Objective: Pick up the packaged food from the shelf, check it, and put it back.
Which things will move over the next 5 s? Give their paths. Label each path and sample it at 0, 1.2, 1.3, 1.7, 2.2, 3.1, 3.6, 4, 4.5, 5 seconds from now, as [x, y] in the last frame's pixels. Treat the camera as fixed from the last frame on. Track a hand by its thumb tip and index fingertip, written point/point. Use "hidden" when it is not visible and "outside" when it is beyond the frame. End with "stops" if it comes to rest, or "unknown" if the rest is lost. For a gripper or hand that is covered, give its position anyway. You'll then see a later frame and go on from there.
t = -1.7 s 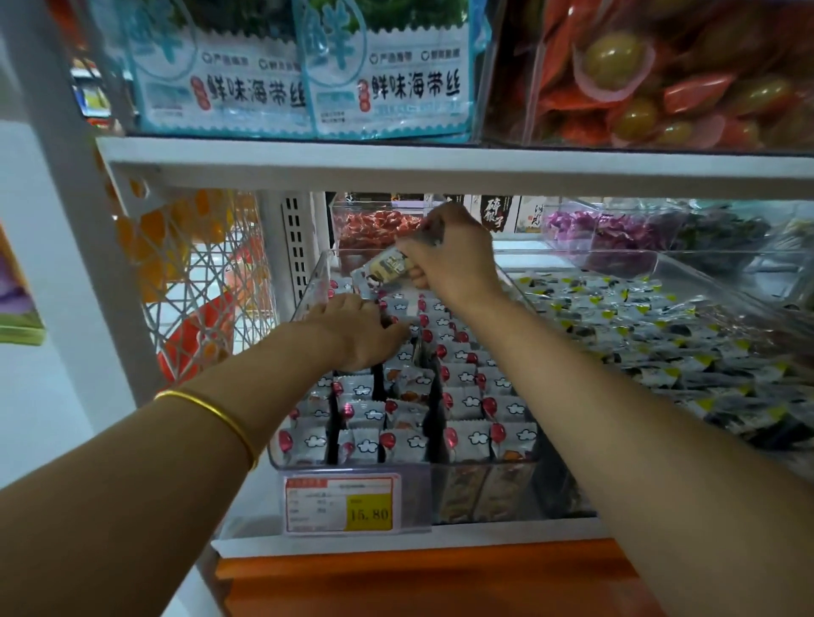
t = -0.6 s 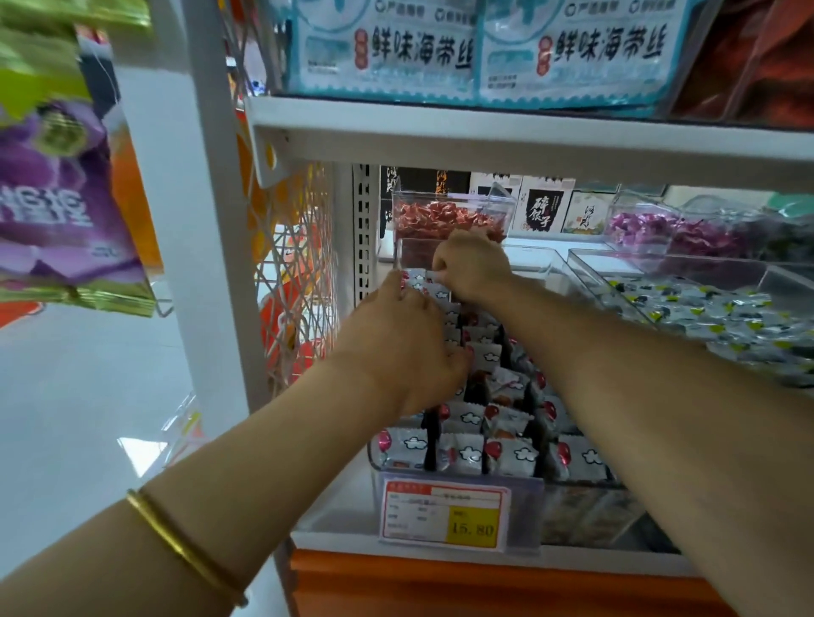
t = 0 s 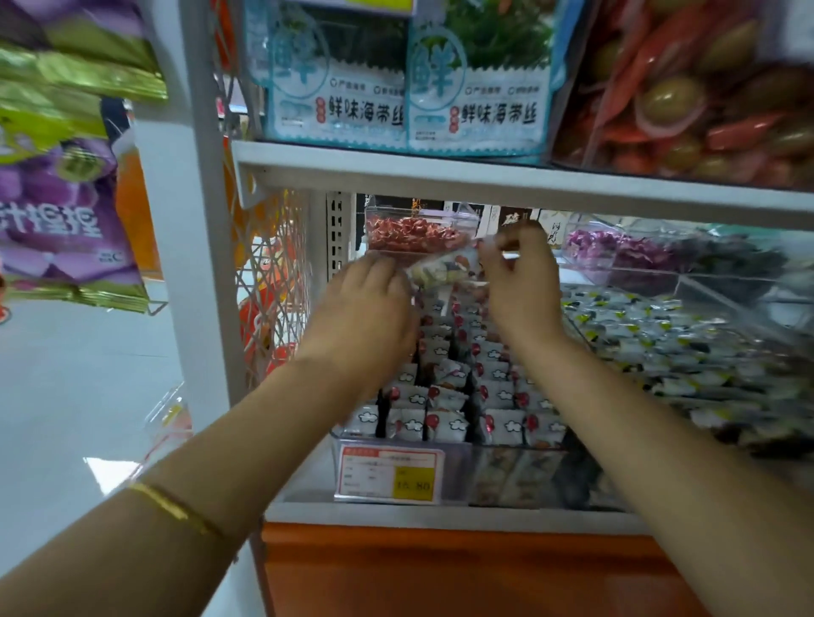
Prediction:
small white cartoon snack packet: [450, 267] [534, 381] [542, 384] [535, 400] [519, 361] [423, 258] hidden hidden hidden hidden
small white cartoon snack packet: hidden hidden hidden hidden hidden hidden hidden [449, 384] [448, 407] [546, 355]
left hand: [421, 299]/[405, 255] [479, 374]/[492, 332] [487, 379]/[503, 334] [501, 373]/[486, 376] [488, 366]/[481, 315] [437, 326]/[415, 323] [438, 333]/[423, 307] [424, 403]/[429, 353] [407, 396]/[415, 351] [480, 370]/[487, 365]
right hand: [488, 238]/[489, 244] [577, 361]/[569, 355] [579, 363]/[577, 363] [568, 366]/[562, 377] [566, 370]/[559, 328] [422, 238]/[435, 221] [435, 254]/[417, 253] [463, 364]/[447, 362] [436, 382]/[440, 392] [611, 313]/[604, 322]

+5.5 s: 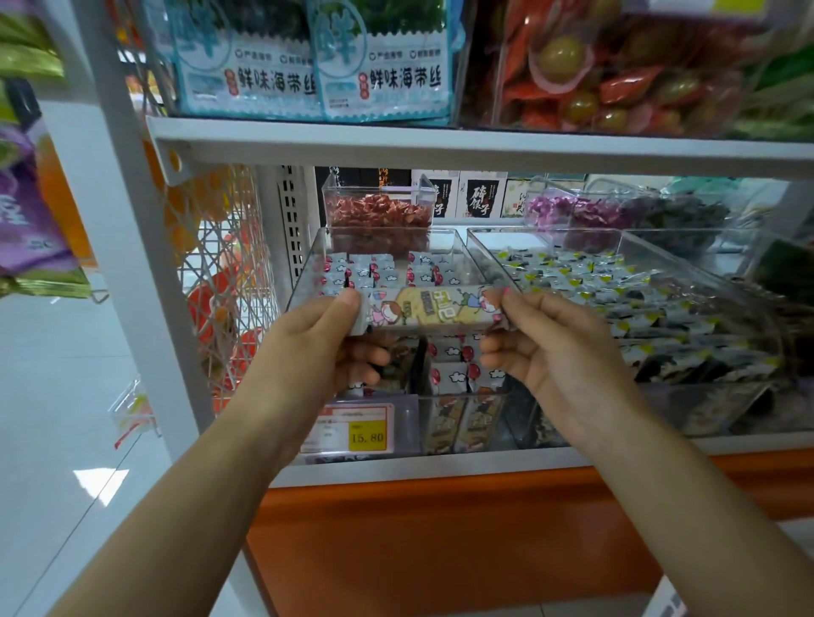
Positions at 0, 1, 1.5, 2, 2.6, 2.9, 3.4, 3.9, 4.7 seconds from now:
small white cartoon snack packet: [427, 309] [454, 340] [425, 330] [469, 320] [398, 369] [397, 380] [397, 380] hidden hidden
small white cartoon snack packet: hidden hidden hidden hidden hidden hidden [418, 318] [458, 303] [465, 304]
left hand: [353, 290]/[386, 322] [420, 331]/[425, 303] [370, 297]/[393, 319] [392, 372]/[394, 374] [383, 321]/[386, 317] [385, 337]/[390, 334] [388, 348]/[394, 346] [395, 351]/[407, 339] [399, 367]/[423, 348]
right hand: [501, 298]/[486, 308] [483, 310]/[487, 327] [447, 344]/[446, 282] [490, 295]/[507, 286] [379, 372]/[380, 369] [414, 309]/[403, 300] [432, 272]/[436, 283] [502, 260]/[500, 272] [507, 262]/[508, 275]

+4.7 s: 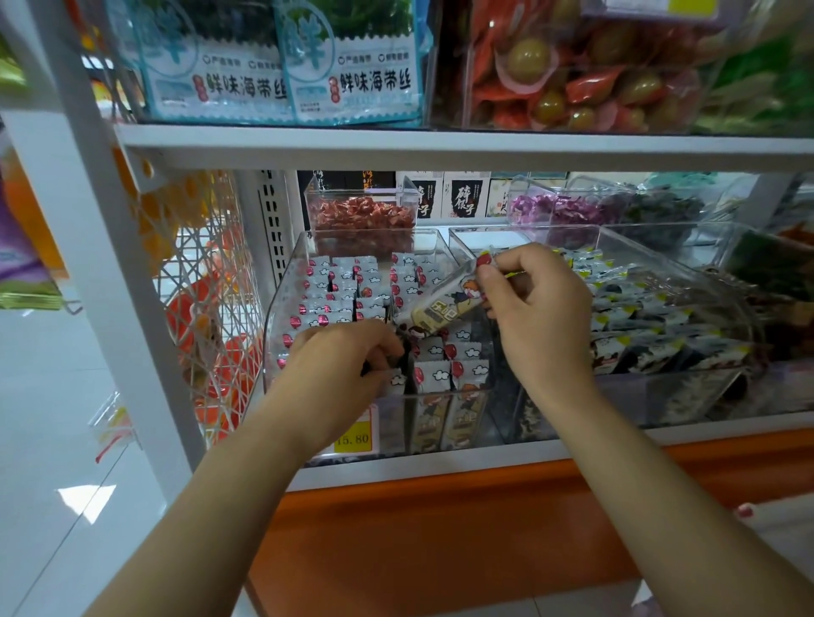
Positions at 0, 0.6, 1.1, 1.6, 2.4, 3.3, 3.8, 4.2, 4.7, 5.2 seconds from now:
small white cartoon snack packet: [445, 303] [441, 305] [441, 307] [440, 307] [438, 304] [406, 302] [431, 332] [400, 316] [462, 297] [392, 337]
left hand: [382, 367]/[406, 348] [384, 369]/[400, 353] [384, 369]/[402, 362] [387, 371]/[394, 373] [390, 330]/[381, 301] [357, 294]/[375, 279] [397, 319]/[406, 297] [354, 295]/[375, 312] [380, 340]/[375, 333] [386, 363]/[384, 362]
right hand: [484, 260]/[486, 273] [481, 264]/[481, 275] [481, 265]/[481, 275] [480, 265]/[481, 274] [489, 265]/[484, 279] [452, 305]/[458, 305] [457, 293]/[458, 318] [419, 331]/[417, 277] [479, 277]/[481, 270] [376, 336]/[380, 319]

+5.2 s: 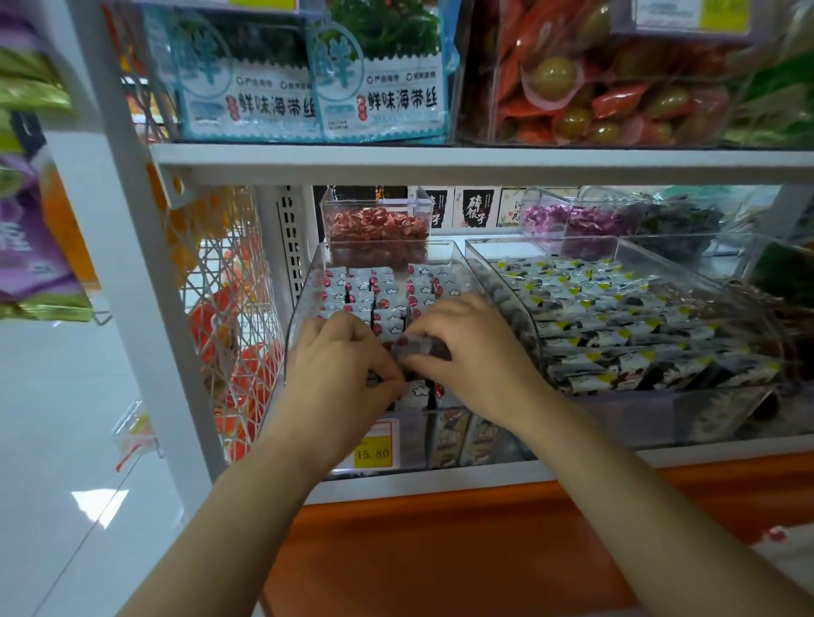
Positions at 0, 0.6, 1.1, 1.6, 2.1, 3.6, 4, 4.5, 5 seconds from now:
small white cartoon snack packet: hidden [401, 347] [423, 314] [447, 312] [445, 309] [453, 332] [458, 306] [405, 331] hidden
left hand: [407, 377]/[404, 375] [370, 343]/[378, 328] [375, 320]/[369, 274] [397, 312]/[404, 318] [382, 306]/[392, 296] [437, 327]/[428, 302] [400, 324]/[383, 299] [381, 354]/[387, 354] [356, 336]/[371, 326]
right hand: [396, 349]/[400, 332] [398, 331]/[398, 319] [446, 261]/[446, 271] [501, 290]/[493, 291] [508, 285]/[497, 298] [478, 292]/[474, 316] [481, 293]/[490, 273] [390, 334]/[385, 314] [422, 302]/[395, 312]

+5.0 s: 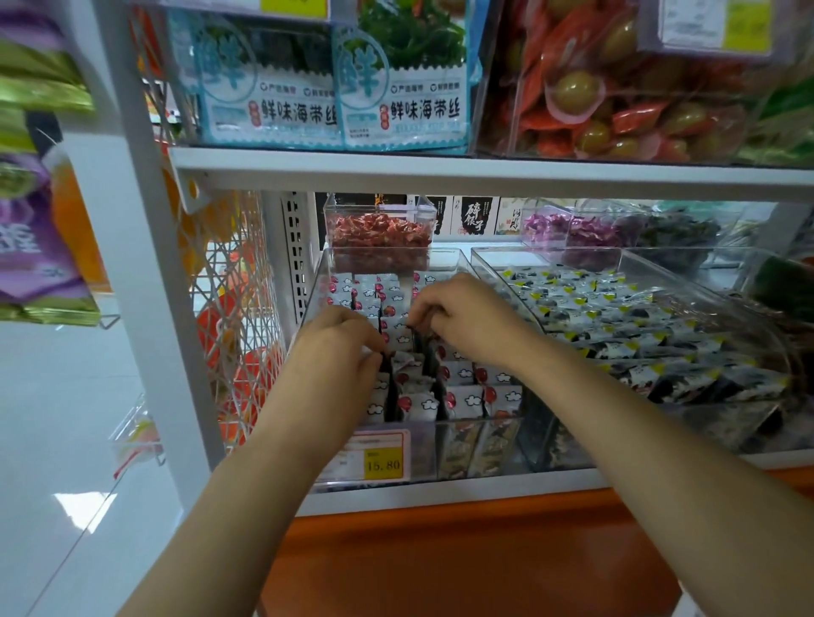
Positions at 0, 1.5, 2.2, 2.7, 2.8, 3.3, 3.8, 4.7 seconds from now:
small white cartoon snack packet: [401, 328] [455, 335] [475, 355] [443, 354] [438, 338] [510, 307] [471, 299] hidden
left hand: [366, 345]/[381, 334] [385, 319]/[403, 334] [437, 344]/[444, 314] [406, 314]/[401, 347] [392, 300]/[393, 338] [427, 334]/[424, 349] [420, 356]/[408, 355] [407, 367]/[389, 340]
right hand: [432, 311]/[404, 320] [520, 321]/[512, 332] [508, 325]/[506, 349] [475, 346]/[472, 325] [463, 366]/[466, 300] [527, 296]/[540, 278] [467, 290]/[492, 273] [421, 306]/[393, 305]

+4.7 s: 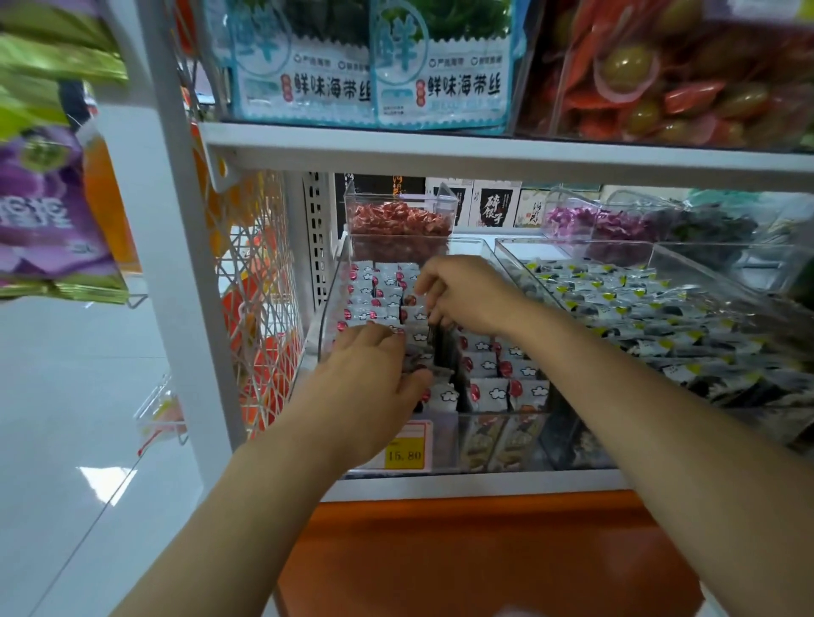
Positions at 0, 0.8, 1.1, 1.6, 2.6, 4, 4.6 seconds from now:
small white cartoon snack packet: [416, 314] [468, 280] [490, 323] [514, 330] [503, 350] [420, 320] hidden
left hand: [431, 357]/[412, 329] [399, 308]/[389, 266] [419, 305]/[447, 316] [426, 302]/[459, 313] [454, 312]/[453, 336] [436, 353]/[416, 311] [439, 350]/[419, 310]
right hand: [444, 295]/[415, 294] [522, 255]/[524, 262] [544, 305]/[536, 314] [561, 307]/[552, 320] [511, 323]/[505, 320] [425, 308]/[401, 312] [426, 288]/[421, 283]

